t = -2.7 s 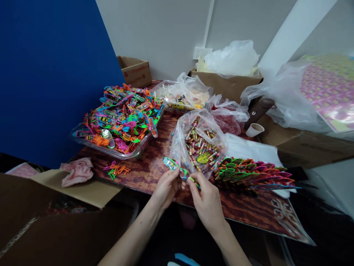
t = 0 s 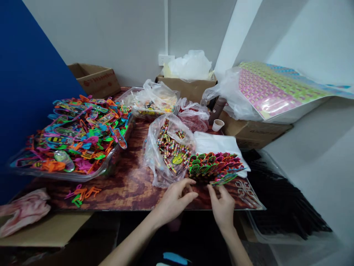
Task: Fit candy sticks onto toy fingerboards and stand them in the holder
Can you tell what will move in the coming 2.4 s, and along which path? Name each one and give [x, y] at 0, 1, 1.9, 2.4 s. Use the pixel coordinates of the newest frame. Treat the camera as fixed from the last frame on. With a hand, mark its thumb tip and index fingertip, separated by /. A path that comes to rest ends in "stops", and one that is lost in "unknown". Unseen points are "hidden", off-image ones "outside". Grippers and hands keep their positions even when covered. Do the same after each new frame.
blue-green patterned toy fingerboard: [225, 179] [229, 172] hidden hidden
left hand: [196, 194]/[198, 184] [219, 175]/[220, 171] [225, 169]/[224, 168] [225, 171]/[224, 170]
right hand: [209, 186]/[209, 187] [213, 179]/[211, 180] stops

